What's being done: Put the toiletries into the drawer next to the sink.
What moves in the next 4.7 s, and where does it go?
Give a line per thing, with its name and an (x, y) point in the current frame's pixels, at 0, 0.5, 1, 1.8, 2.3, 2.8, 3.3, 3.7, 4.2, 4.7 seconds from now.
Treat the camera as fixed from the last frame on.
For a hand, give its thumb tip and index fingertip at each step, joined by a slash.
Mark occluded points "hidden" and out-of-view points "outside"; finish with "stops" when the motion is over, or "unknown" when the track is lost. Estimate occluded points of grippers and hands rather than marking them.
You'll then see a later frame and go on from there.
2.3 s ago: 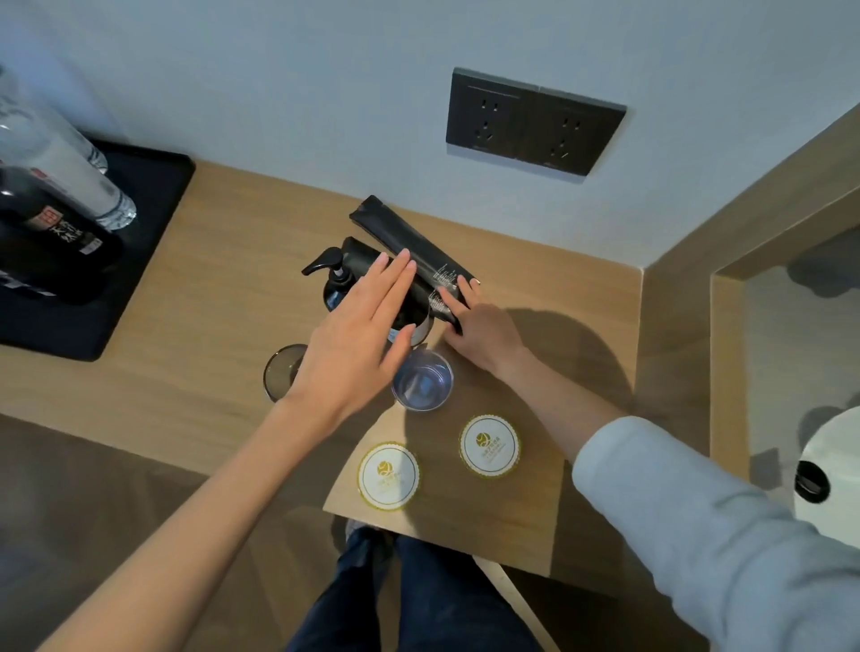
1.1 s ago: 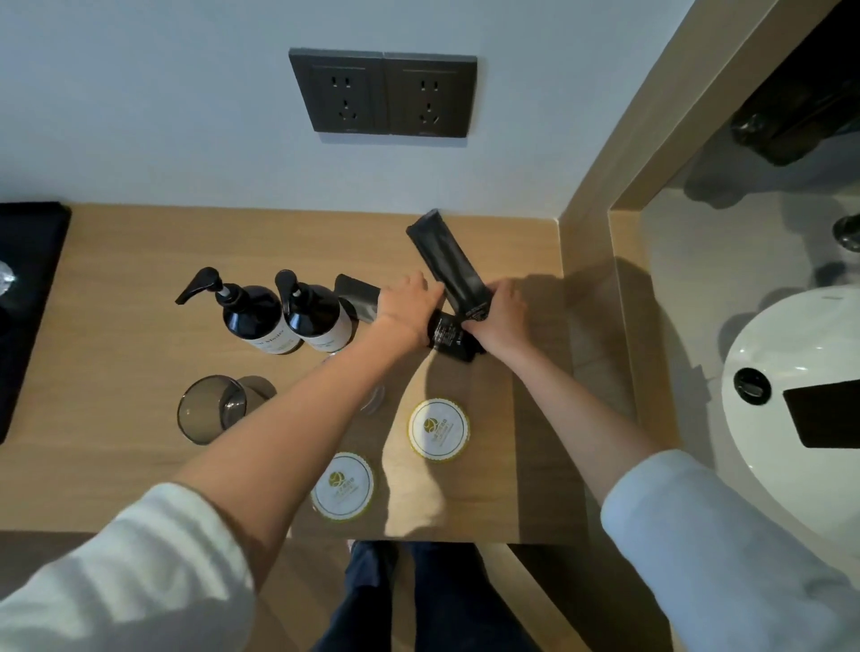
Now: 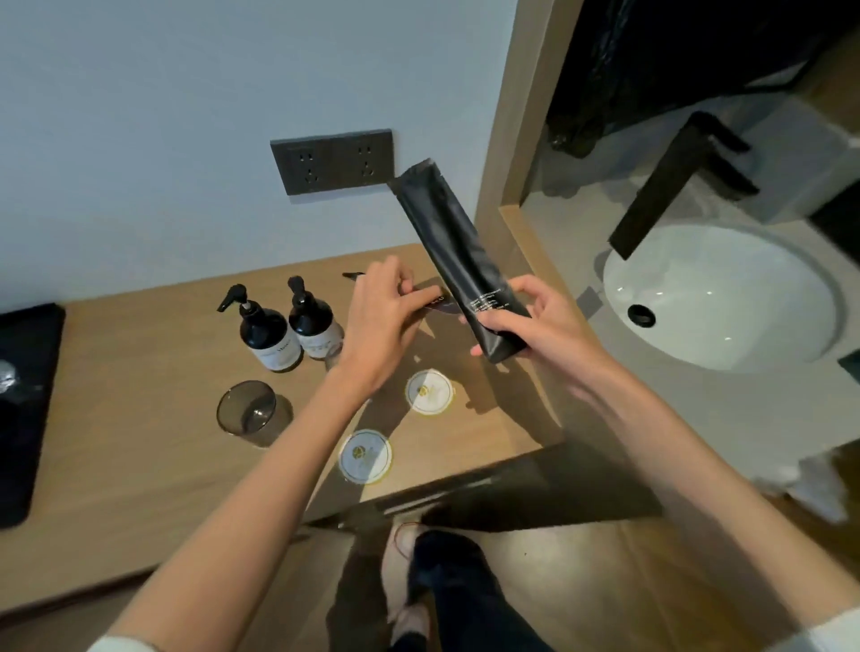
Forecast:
black toothbrush packet: (419, 294) (526, 439) outside outside outside outside outside outside outside outside
black toothbrush packet: (460, 259) (652, 584) outside outside outside outside outside outside outside outside
left hand: (422, 299)/(437, 282) (518, 470)/(559, 471) outside outside outside outside outside outside outside outside
right hand: (475, 318)/(485, 301) (600, 561)/(588, 498) outside outside outside outside outside outside outside outside

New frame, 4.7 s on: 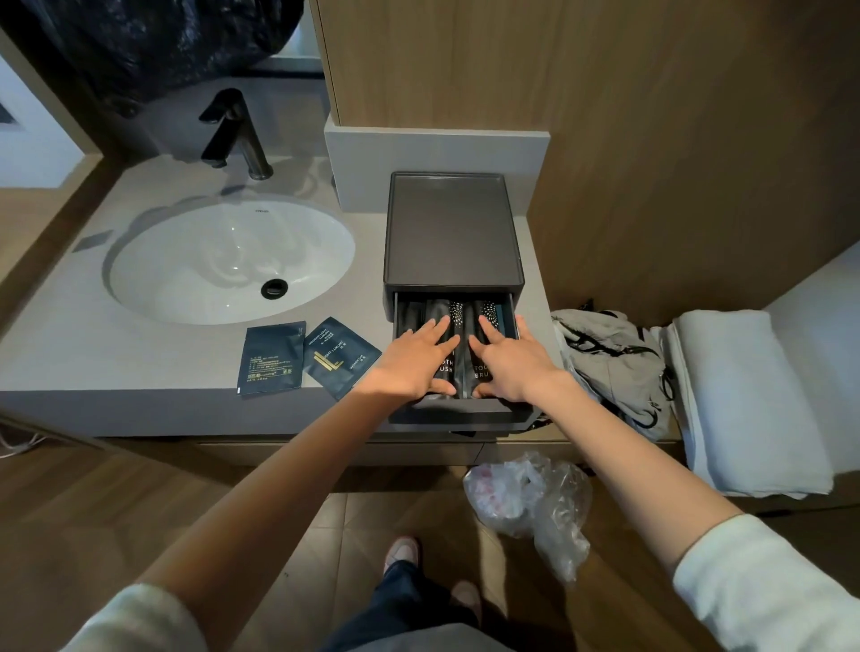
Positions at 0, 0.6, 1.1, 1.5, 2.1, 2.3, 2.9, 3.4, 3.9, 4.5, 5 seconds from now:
dark teal sachet: (271, 358) (271, 358) (271, 358) (281, 357) (256, 263) (310, 273) (422, 351) (422, 335) (429, 331) (423, 324) (425, 324)
dark teal sachet: (340, 356) (340, 356) (340, 356) (340, 350) (316, 282) (396, 304) (476, 355) (480, 351) (479, 349) (474, 324) (473, 323)
left hand: (455, 385)/(459, 326) (419, 350)/(420, 310) (272, 400)/(252, 347) (257, 393)/(273, 348) (214, 272)/(234, 261) (266, 269)/(275, 262) (413, 324)/(417, 305) (418, 373)/(438, 331) (407, 370)/(449, 317) (433, 355)/(441, 317) (430, 339)/(438, 309)
right hand: (471, 389)/(469, 330) (463, 353)/(446, 330) (316, 384)/(319, 340) (332, 391)/(318, 335) (347, 309)/(316, 272) (417, 319)/(392, 292) (510, 347)/(476, 343) (469, 372)/(476, 350) (472, 385)/(469, 328) (476, 352)/(460, 317) (477, 342)/(463, 311)

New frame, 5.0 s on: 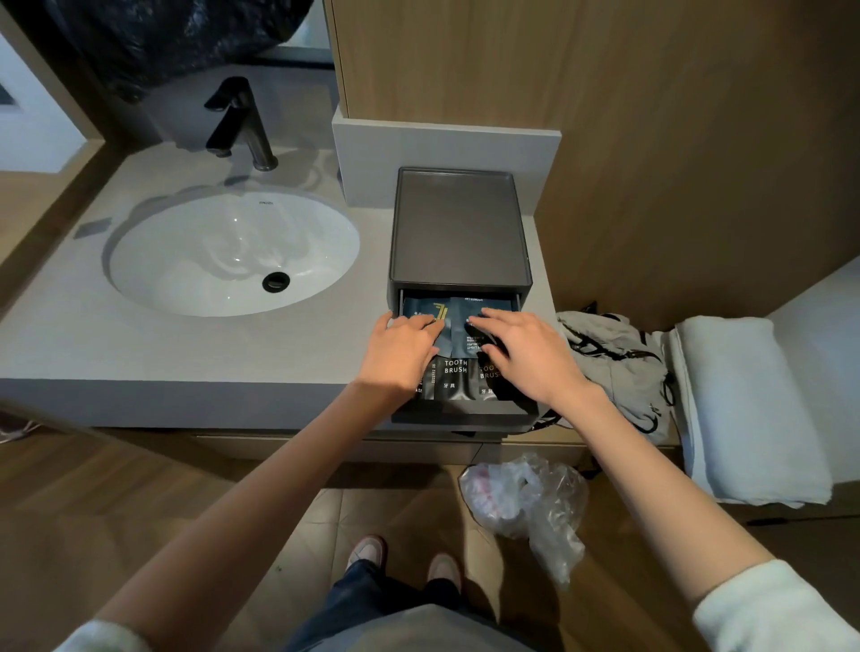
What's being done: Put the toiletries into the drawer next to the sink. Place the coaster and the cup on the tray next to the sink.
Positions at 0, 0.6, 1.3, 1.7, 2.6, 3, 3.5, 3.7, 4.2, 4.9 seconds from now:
dark gray organizer drawer: (461, 363) (464, 361) (457, 341) (448, 316) (453, 306) stops
left hand: (436, 338)/(444, 308) (416, 413)/(422, 382) (410, 367)/(420, 304) (408, 319)/(422, 261) (423, 294)/(424, 253) (347, 336)/(341, 290) (26, 405)/(14, 354) outside outside outside
right hand: (484, 343)/(469, 310) (486, 417)/(475, 388) (491, 370)/(484, 323) (486, 318)/(486, 271) (492, 301)/(483, 265) (450, 330)/(435, 296) (187, 386)/(166, 353) (7, 398)/outside outside outside

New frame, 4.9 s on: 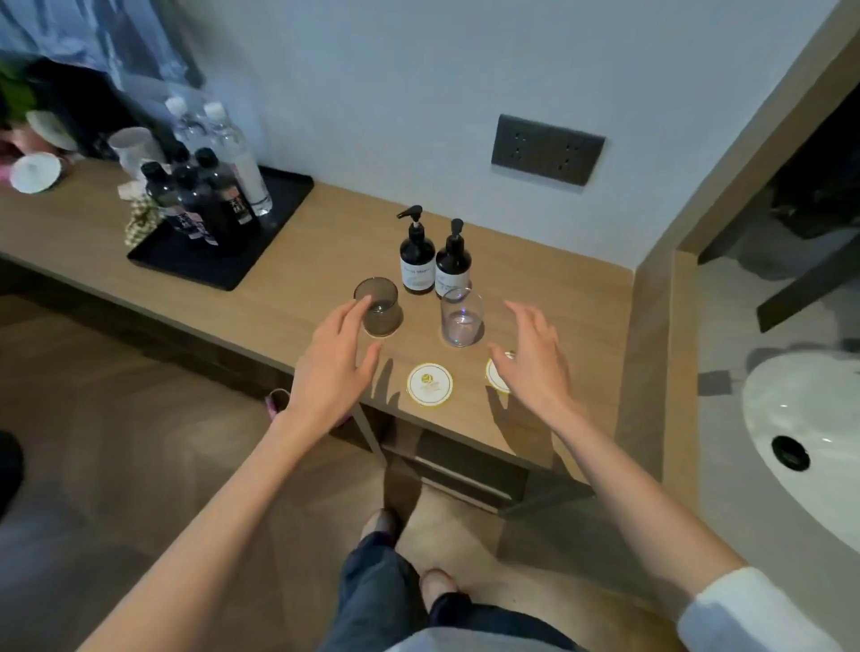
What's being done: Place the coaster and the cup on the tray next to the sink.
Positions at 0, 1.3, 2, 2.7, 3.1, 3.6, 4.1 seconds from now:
white gold-rimmed coaster: (430, 384) (430, 378) (577, 427) outside outside outside outside
white gold-rimmed coaster: (500, 372) (500, 382) (649, 478) outside outside outside outside
left hand: (380, 339)/(368, 291) (429, 381)/(435, 353) (580, 421)/(603, 404) outside outside outside outside
right hand: (491, 342)/(506, 299) (505, 374)/(521, 367) (680, 488)/(696, 485) outside outside outside outside

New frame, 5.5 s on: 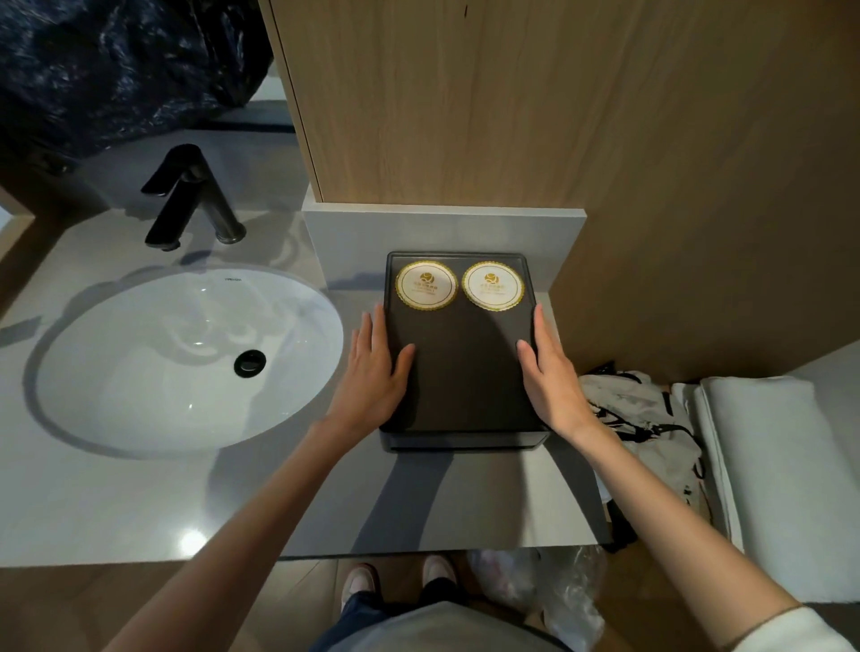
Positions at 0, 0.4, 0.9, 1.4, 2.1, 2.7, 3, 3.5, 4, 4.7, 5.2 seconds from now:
left hand: (413, 342)/(380, 300) (410, 342)/(380, 306) (401, 339)/(385, 304) (437, 326)/(418, 279) (454, 329)/(444, 288) (336, 350)/(325, 304) (124, 440)/(103, 386) outside outside outside outside
right hand: (520, 339)/(537, 301) (525, 341)/(538, 305) (540, 353)/(541, 310) (519, 324)/(520, 286) (494, 328)/(488, 296) (434, 336)/(419, 303) (242, 410)/(231, 373) outside outside outside outside

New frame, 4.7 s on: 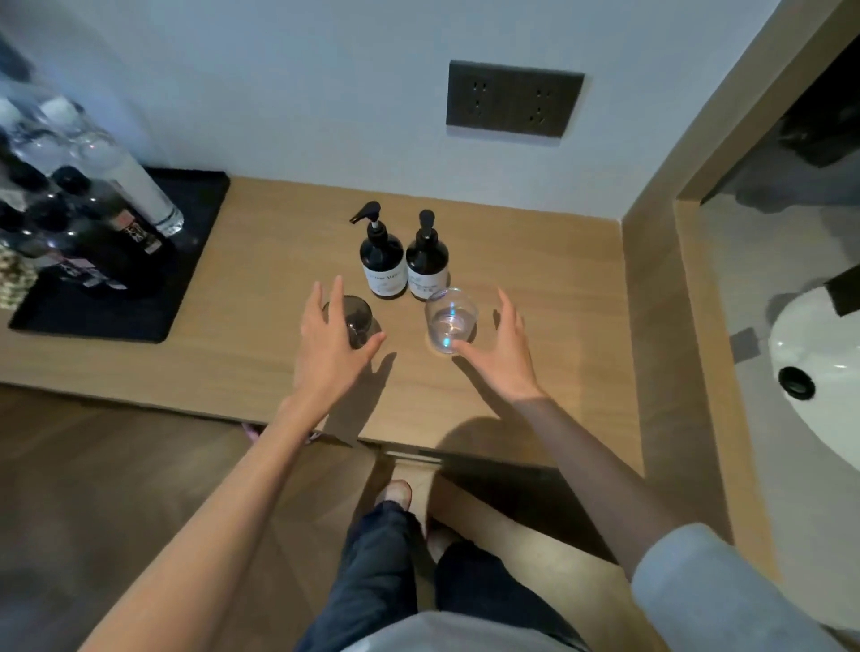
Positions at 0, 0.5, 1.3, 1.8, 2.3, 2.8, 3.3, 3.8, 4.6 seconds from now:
smoky gray glass cup: (352, 321) (355, 322) (491, 355) outside outside outside outside outside outside
clear iridescent glass cup: (451, 321) (447, 319) (601, 397) outside outside outside outside outside outside
left hand: (382, 331)/(334, 277) (364, 346)/(353, 282) (508, 403)/(514, 319) outside outside outside outside outside outside
right hand: (449, 344)/(498, 289) (413, 330)/(457, 298) (545, 399)/(633, 374) outside outside outside outside outside outside

